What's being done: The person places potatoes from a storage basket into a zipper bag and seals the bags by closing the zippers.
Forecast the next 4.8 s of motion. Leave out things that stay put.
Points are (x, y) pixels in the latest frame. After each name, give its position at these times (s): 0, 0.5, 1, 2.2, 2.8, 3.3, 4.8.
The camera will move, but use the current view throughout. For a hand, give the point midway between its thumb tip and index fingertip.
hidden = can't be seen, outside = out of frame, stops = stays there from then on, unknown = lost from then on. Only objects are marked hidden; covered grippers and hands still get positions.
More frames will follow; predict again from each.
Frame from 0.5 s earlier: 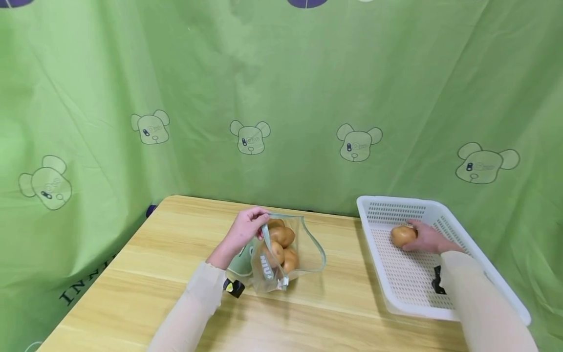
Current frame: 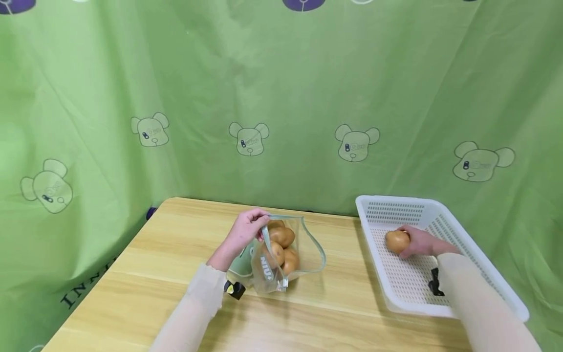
large brown potato: (398, 242) (399, 234) (393, 224) (339, 237) (317, 245) (305, 246) (293, 247)
right hand: (410, 245) (410, 235) (401, 225) (351, 239) (328, 245) (317, 245) (304, 243)

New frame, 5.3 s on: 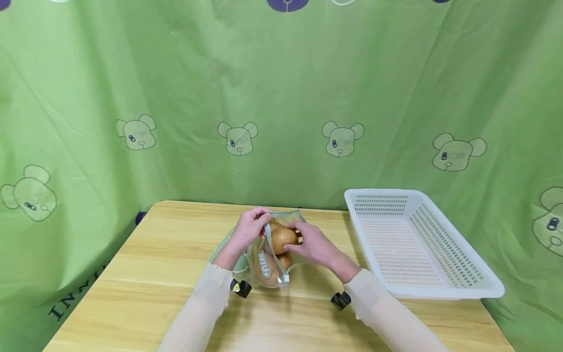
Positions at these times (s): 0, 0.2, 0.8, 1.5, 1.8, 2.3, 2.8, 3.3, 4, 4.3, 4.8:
large brown potato: (283, 241) (282, 241) (283, 240) (283, 240) (283, 239) (279, 230) (270, 226) (271, 234) (278, 236) (281, 236) (281, 240)
clear zipper bag with green print, containing potatoes: (269, 250) (267, 251) (268, 250) (268, 249) (268, 248) (268, 246) (271, 243) (276, 244) (282, 242) (284, 243) (285, 247)
left hand: (286, 214) (286, 214) (285, 213) (284, 210) (283, 210) (270, 215) (260, 206) (257, 210) (260, 210) (259, 207) (253, 200)
right hand: (298, 237) (296, 238) (304, 238) (297, 265) (295, 273) (307, 257) (317, 242) (324, 233) (338, 216) (344, 210) (348, 202)

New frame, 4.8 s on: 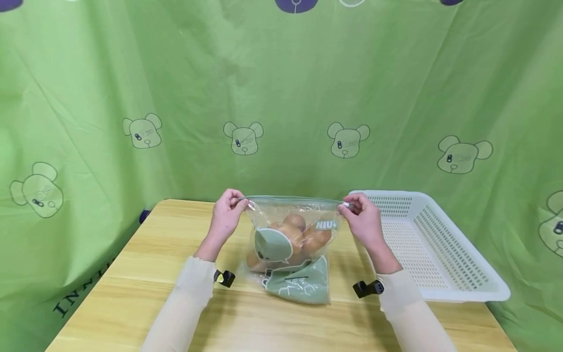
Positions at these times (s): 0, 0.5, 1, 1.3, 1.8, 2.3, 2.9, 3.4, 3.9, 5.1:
left hand: (259, 199) (261, 195) (255, 195) (267, 197) (307, 196) (340, 196) (340, 198) (331, 202) (298, 201) (261, 189)
right hand: (353, 203) (357, 203) (356, 200) (355, 201) (356, 201) (351, 200) (350, 201) (352, 201) (355, 203) (350, 192)

